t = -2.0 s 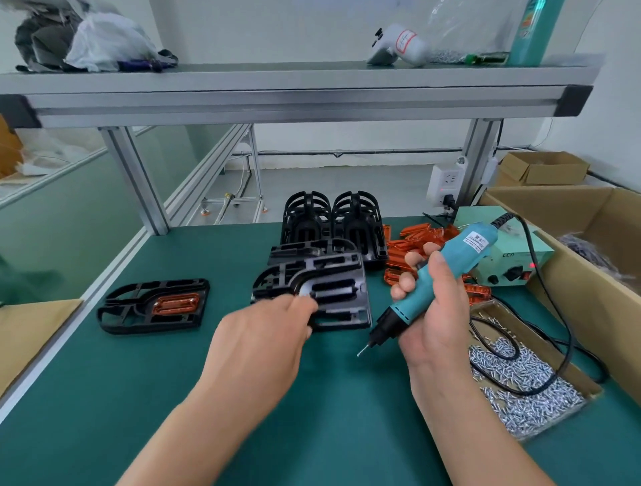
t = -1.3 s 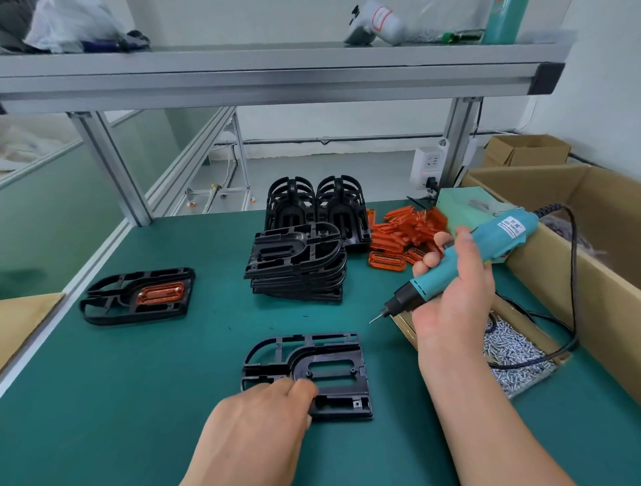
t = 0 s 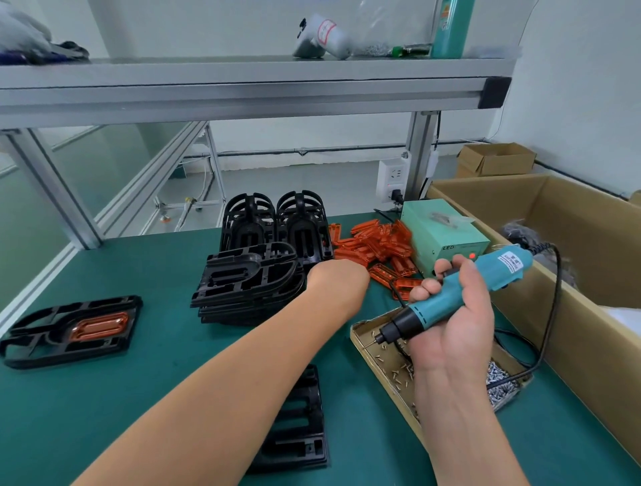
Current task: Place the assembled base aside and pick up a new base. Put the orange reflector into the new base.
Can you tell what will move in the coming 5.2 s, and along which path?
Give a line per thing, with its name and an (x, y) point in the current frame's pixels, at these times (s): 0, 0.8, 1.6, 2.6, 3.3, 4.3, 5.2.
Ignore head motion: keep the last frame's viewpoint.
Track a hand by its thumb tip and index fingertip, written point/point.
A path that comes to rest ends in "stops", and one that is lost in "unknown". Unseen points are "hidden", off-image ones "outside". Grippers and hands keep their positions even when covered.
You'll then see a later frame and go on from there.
teal electric screwdriver: (459, 293) (458, 292) (449, 290) (446, 288) (445, 288) (442, 288) (439, 286)
orange reflector: (349, 295) (353, 306) (276, 398) (267, 431) (279, 439) (291, 428) (270, 423)
left hand: (334, 287)/(345, 292) (336, 308)/(331, 300) (262, 421)/(258, 387) (257, 446)/(271, 398) (266, 436)/(273, 440) (279, 450)/(253, 452) (228, 370)/(257, 346)
right hand: (456, 262)/(450, 259) (457, 263)/(453, 261) (441, 263)/(443, 264) (435, 263)/(433, 260) (433, 264)/(432, 261) (428, 264)/(430, 259) (427, 265)/(427, 260)

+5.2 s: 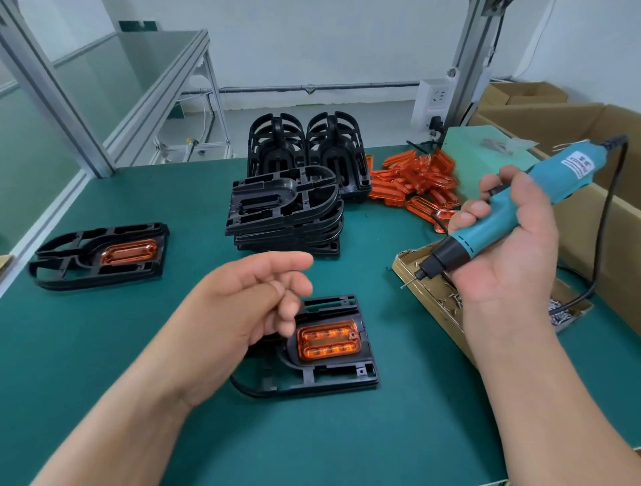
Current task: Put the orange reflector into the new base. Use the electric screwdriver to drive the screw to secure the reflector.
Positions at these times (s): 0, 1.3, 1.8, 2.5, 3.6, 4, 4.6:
teal electric screwdriver: (511, 207) (469, 219) (464, 218) (469, 211) (452, 207) (439, 206) (390, 202)
small silver screw: hidden (339, 320) (347, 325) (347, 325) (355, 330) (355, 332) (351, 335)
left hand: (280, 289)/(310, 266) (336, 322)/(342, 311) (345, 326)/(349, 313) (341, 322)/(350, 312) (328, 324)/(317, 284) (328, 322)/(313, 287) (327, 318)/(306, 299)
right hand: (501, 182)/(497, 179) (476, 184)/(462, 184) (461, 188)/(450, 186) (460, 187)/(451, 179) (418, 198)/(422, 187) (396, 207)/(401, 191) (335, 235)/(332, 195)

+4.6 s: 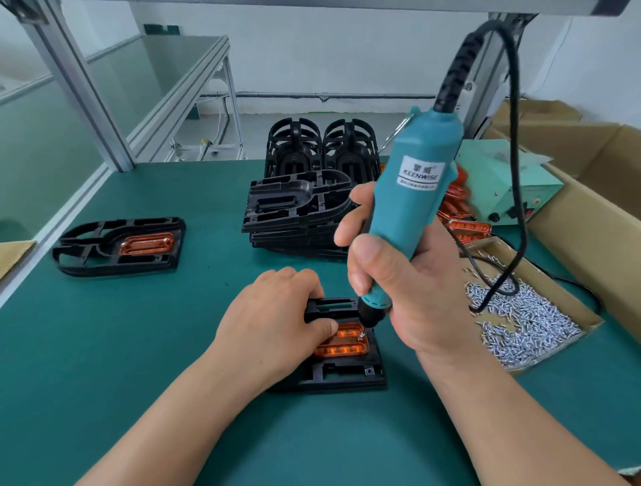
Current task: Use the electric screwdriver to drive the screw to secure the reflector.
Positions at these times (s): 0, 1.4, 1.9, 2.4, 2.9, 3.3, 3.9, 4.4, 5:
teal electric screwdriver: (409, 205) (566, 166) outside hidden hidden hidden (501, 187) (472, 201) (479, 200)
small silver screw: hidden hidden hidden hidden hidden hidden (341, 275) (353, 277) (352, 287)
left hand: (337, 317)/(317, 298) (340, 319)/(320, 301) (459, 293)/(450, 300) unknown
right hand: (354, 234)/(353, 196) (509, 155)/(526, 142) (635, 179)/outside unknown

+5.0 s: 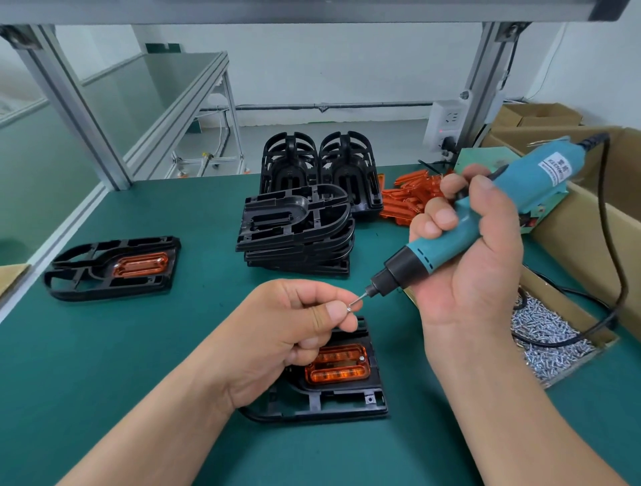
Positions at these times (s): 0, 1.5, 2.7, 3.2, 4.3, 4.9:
teal electric screwdriver: (479, 215) (478, 211) (464, 218) (465, 217) (463, 224) (439, 227)
small silver screw: (349, 309) (348, 310) (347, 307) (348, 311) (345, 307) (328, 330)
left hand: (339, 315)/(355, 312) (338, 308)/(350, 301) (342, 308)/(350, 287) (346, 315)/(355, 293) (343, 311)/(341, 317) (303, 291)/(305, 292)
right hand: (459, 187)/(464, 180) (456, 186)/(460, 179) (436, 187)/(442, 190) (435, 194)/(441, 188) (451, 195)/(452, 196) (414, 203)/(420, 197)

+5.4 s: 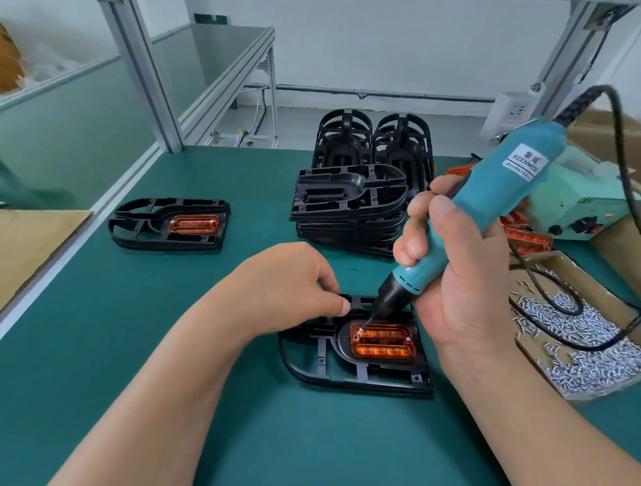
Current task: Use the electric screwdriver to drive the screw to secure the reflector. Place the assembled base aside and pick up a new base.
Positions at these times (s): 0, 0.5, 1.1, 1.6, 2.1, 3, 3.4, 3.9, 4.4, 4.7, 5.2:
teal electric screwdriver: (471, 210) (465, 206) (405, 203) (441, 192) (488, 179) (524, 213) (515, 216) (515, 215) (519, 215) (514, 215) (511, 216)
black plastic base: (354, 345) (355, 346) (354, 347) (360, 348) (369, 346) (234, 287) (167, 218) (174, 218) (165, 216) stops
orange reflector: (383, 341) (383, 341) (381, 342) (386, 341) (393, 341) (259, 286) (191, 216) stops
left hand: (350, 302)/(335, 303) (350, 303)/(333, 304) (346, 301)/(322, 299) (349, 296)/(323, 297) (352, 300)/(324, 302) (239, 243)/(238, 238) (161, 185)/(169, 188) (167, 189)/(171, 188) (281, 199)/(269, 215) (310, 188)/(294, 205) (297, 193)/(301, 215)
right hand: (426, 206)/(433, 191) (405, 204)/(411, 187) (340, 237)/(344, 195) unknown

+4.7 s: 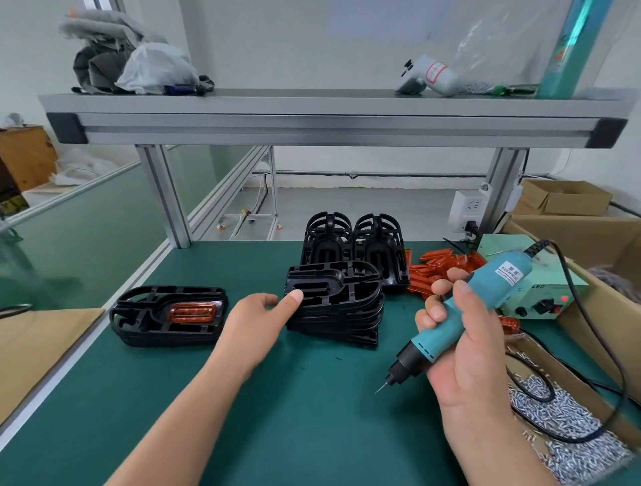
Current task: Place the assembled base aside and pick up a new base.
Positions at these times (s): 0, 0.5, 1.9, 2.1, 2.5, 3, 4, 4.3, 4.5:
teal electric screwdriver: (463, 313) (461, 313) (460, 313) (459, 315) (465, 314) (474, 315) (606, 325) (619, 329) (620, 327)
black plastic base: (334, 286) (328, 284) (330, 420) (328, 422) (325, 431) (334, 438) (354, 436) stops
left hand: (296, 288)/(284, 298) (286, 290)/(290, 310) (320, 367)/(317, 350) (317, 369)/(279, 366) (335, 388)/(327, 372) (366, 394)/(366, 357) (449, 311)/(448, 324) (467, 312)/(469, 315) (469, 316)/(473, 317)
right hand: (450, 284)/(451, 275) (448, 285)/(447, 275) (446, 285)/(446, 276) (447, 285)/(447, 277) (455, 284)/(455, 276) (467, 283)/(465, 275) (608, 295)/(608, 290) (622, 298)/(624, 291) (619, 299)/(625, 291)

